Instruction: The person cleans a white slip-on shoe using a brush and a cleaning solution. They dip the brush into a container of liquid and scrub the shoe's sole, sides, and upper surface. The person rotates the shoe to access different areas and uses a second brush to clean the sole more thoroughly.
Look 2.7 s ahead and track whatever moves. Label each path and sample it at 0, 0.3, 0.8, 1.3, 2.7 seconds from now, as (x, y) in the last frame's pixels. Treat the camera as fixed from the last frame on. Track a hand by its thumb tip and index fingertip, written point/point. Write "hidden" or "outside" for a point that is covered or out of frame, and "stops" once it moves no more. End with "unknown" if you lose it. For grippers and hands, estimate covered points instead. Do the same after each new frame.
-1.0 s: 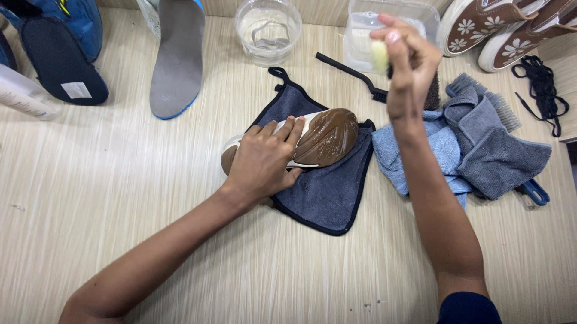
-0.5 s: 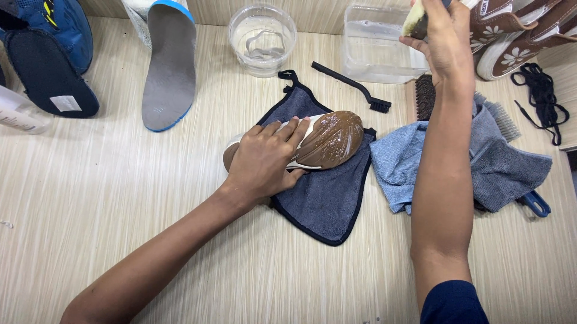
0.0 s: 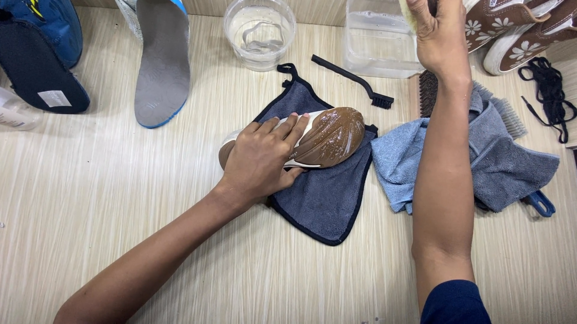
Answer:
dark wooden block brush with pale bristles: (417, 8) (411, 7) (395, 9) hidden (389, 20)
right hand: outside (399, 11)/outside (384, 18)/(394, 5) unknown

